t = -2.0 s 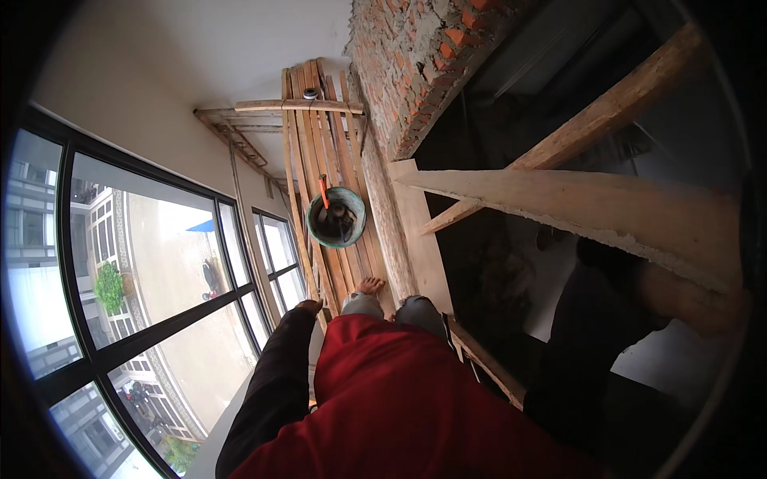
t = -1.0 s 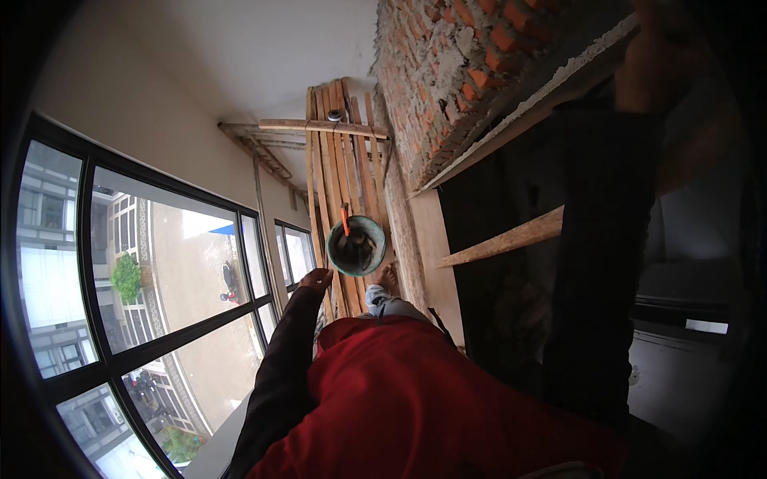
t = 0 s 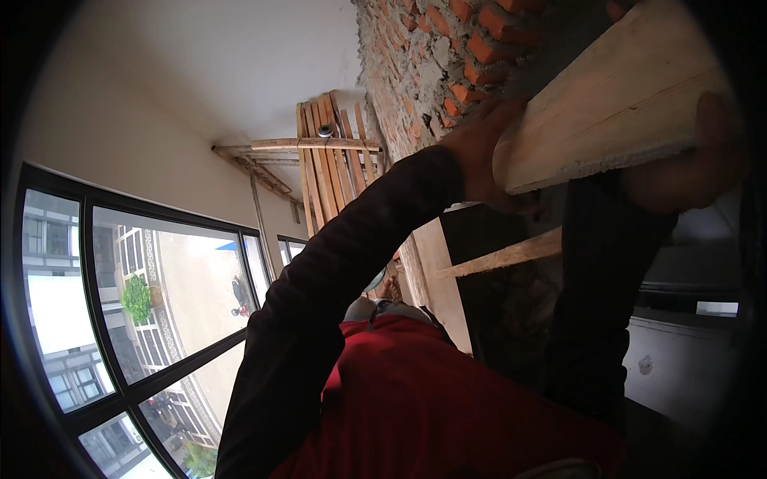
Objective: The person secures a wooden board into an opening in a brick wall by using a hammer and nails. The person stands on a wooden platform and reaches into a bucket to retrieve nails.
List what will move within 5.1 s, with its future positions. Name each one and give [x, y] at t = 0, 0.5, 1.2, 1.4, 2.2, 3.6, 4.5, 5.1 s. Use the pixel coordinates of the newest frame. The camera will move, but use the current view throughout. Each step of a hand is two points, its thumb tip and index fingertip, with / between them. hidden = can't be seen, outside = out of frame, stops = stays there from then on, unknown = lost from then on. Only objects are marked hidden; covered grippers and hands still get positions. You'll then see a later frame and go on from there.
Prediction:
long wooden board: [593, 120] [610, 231] [530, 109] [378, 99] [359, 243] [472, 118] [534, 148] [535, 152]
left hand: [522, 208]/[525, 101] [545, 279]/[567, 174] [531, 188]/[487, 85] [433, 107]/[363, 55] [176, 317]/[201, 312] unknown

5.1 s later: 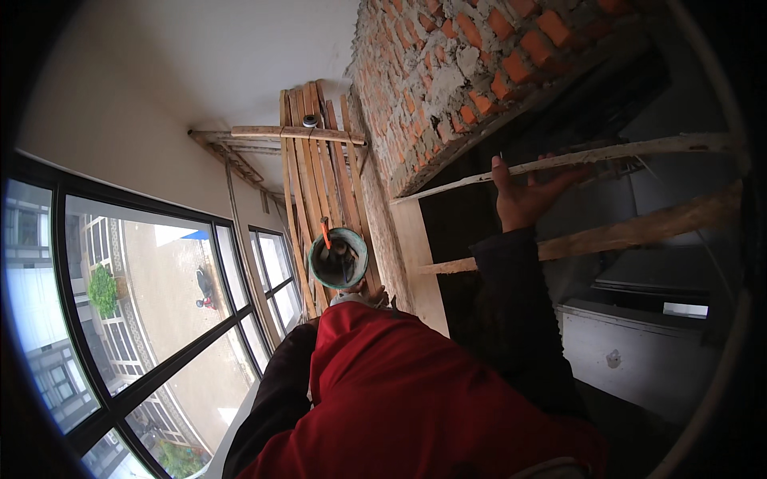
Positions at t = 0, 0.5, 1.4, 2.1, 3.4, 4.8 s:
long wooden board: [539, 165] [565, 147] [547, 95] [553, 99] [449, 167] [449, 167]
claw hammer with orange handle: [326, 235] [326, 235] [326, 235] [326, 235] [326, 235] [344, 278]
right hand: [499, 162]/[584, 164] [500, 150]/[581, 151] [504, 108]/[571, 100] [542, 80]/[615, 89] [400, 248]/[399, 248] [352, 296]/[355, 294]

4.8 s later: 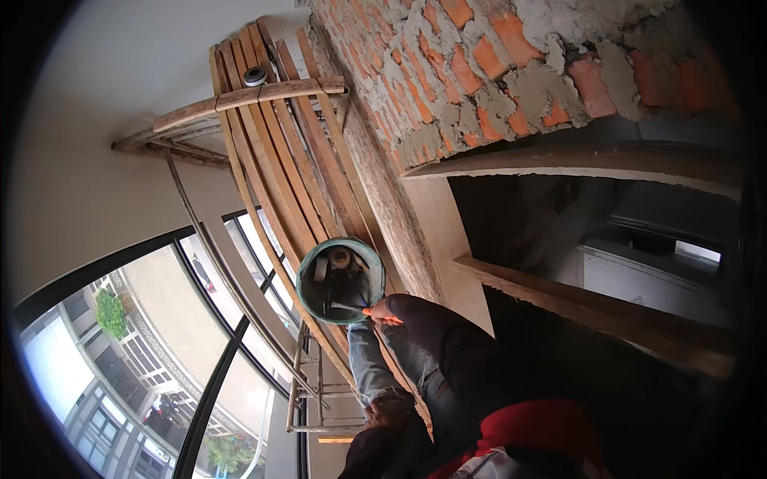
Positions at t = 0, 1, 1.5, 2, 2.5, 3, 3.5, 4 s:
long wooden board: [581, 162] [581, 162] [581, 162] [692, 44] hidden hidden hidden hidden
claw hammer with orange handle: [357, 310] [405, 340] [521, 336] [537, 344] [558, 334] [571, 363] [582, 363] [611, 377]
right hand: [373, 329]/[376, 325] [424, 368]/[423, 363] [512, 384]/[515, 383] [519, 391]/[522, 390] [538, 388]/[540, 385] [551, 412]/[556, 408] [556, 413]/[559, 409] [590, 428]/[589, 420]

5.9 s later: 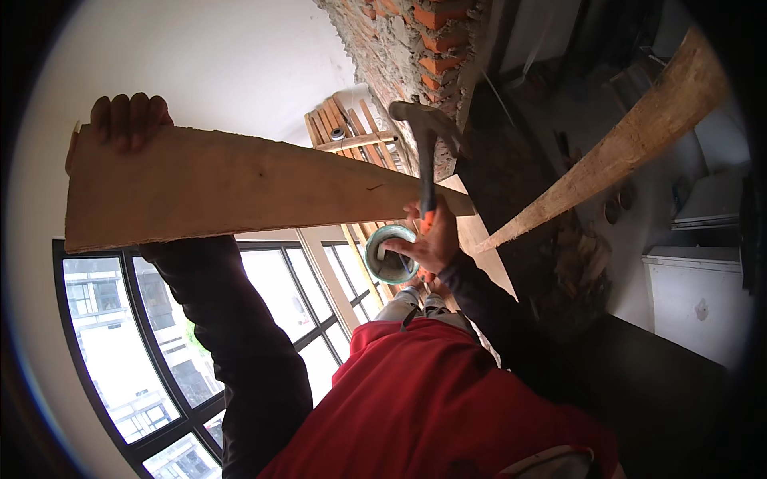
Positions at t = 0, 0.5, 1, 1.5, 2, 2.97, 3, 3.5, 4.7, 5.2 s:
long wooden board: [276, 186] [276, 176] [288, 189] [280, 178] [287, 164] [305, 162] [306, 160] [296, 161] [327, 133] [359, 92]
claw hammer with orange handle: [428, 186] [435, 173] [428, 206] [452, 206] [415, 201] [462, 202] [445, 205] [429, 201] [561, 193] [530, 107]
left hand: [88, 129]/[101, 141] [300, 244]/[269, 182] [320, 199]/[325, 188] [281, 183]/[296, 172] [289, 173]/[305, 160] [307, 171]/[330, 160] [311, 168]/[333, 159] [328, 169]/[334, 162] [361, 128]/[378, 136] [404, 106]/[381, 110]
right hand: [390, 234]/[417, 212] [385, 208]/[413, 194] [413, 238]/[420, 239] [425, 248]/[421, 256] [409, 239]/[418, 240] [431, 240]/[435, 248] [426, 242]/[431, 249] [422, 233]/[427, 249] [504, 239]/[529, 225] [452, 170]/[498, 116]

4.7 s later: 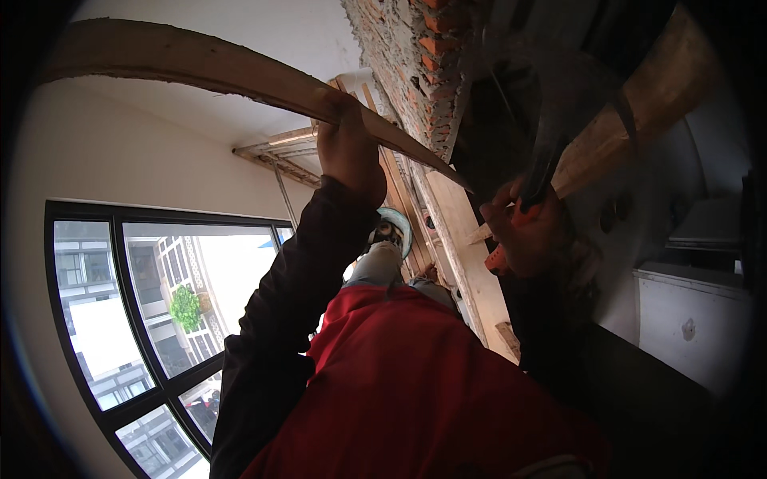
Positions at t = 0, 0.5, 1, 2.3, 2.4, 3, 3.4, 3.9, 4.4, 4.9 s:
long wooden board: [306, 96] [344, 63] [366, 12] outside outside outside outside outside outside outside
claw hammer with orange handle: [542, 168] [504, 67] outside [526, 161] [522, 161] [513, 155] [506, 160] [498, 163] [556, 42] outside
left hand: [339, 92]/[356, 101] [387, 78]/[365, 82] [428, 85]/[390, 61] outside outside outside outside outside outside outside
right hand: [481, 212]/[508, 199] [423, 129]/[471, 76] outside [492, 172]/[499, 185] [488, 173]/[495, 185] [484, 176]/[493, 178] [481, 174]/[486, 180] [474, 176]/[478, 186] [508, 56]/[508, 71] outside

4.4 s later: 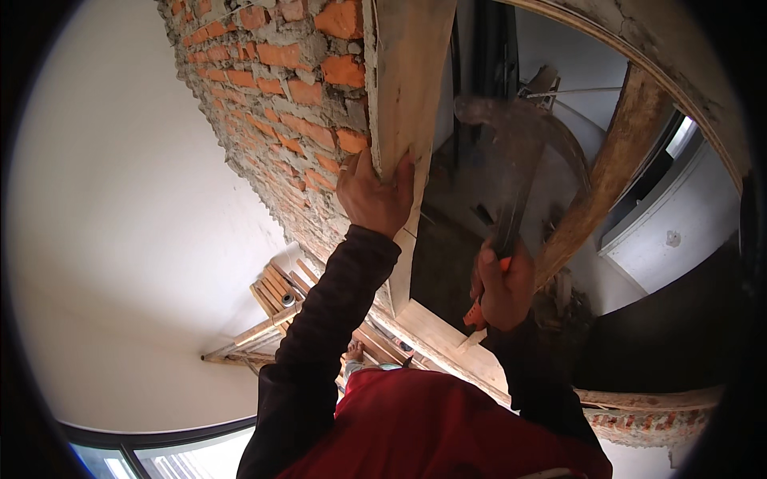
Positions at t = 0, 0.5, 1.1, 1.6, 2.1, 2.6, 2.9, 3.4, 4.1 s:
long wooden board: [407, 138] [403, 140] [398, 139] [410, 148] [407, 146] [407, 152] [410, 154] [409, 156] [401, 199]
claw hammer with orange handle: [509, 216] [484, 160] [459, 147] [458, 132] [442, 134] [444, 135] [445, 136] [452, 142] [471, 288]
left hand: [409, 159]/[384, 159] [402, 154]/[380, 149] [396, 147]/[363, 132] [390, 64]/[343, 17] [380, 73]/[342, 15] [378, 72]/[337, 17] [381, 72]/[338, 18] [380, 72]/[336, 19] [399, 215]/[332, 180]
right hand: [483, 250]/[483, 257] [459, 189]/[456, 187] [437, 178]/[441, 185] [434, 167]/[436, 169] [423, 170]/[429, 166] [428, 168]/[430, 176] [427, 167]/[429, 174] [432, 177]/[434, 181] [462, 303]/[466, 297]

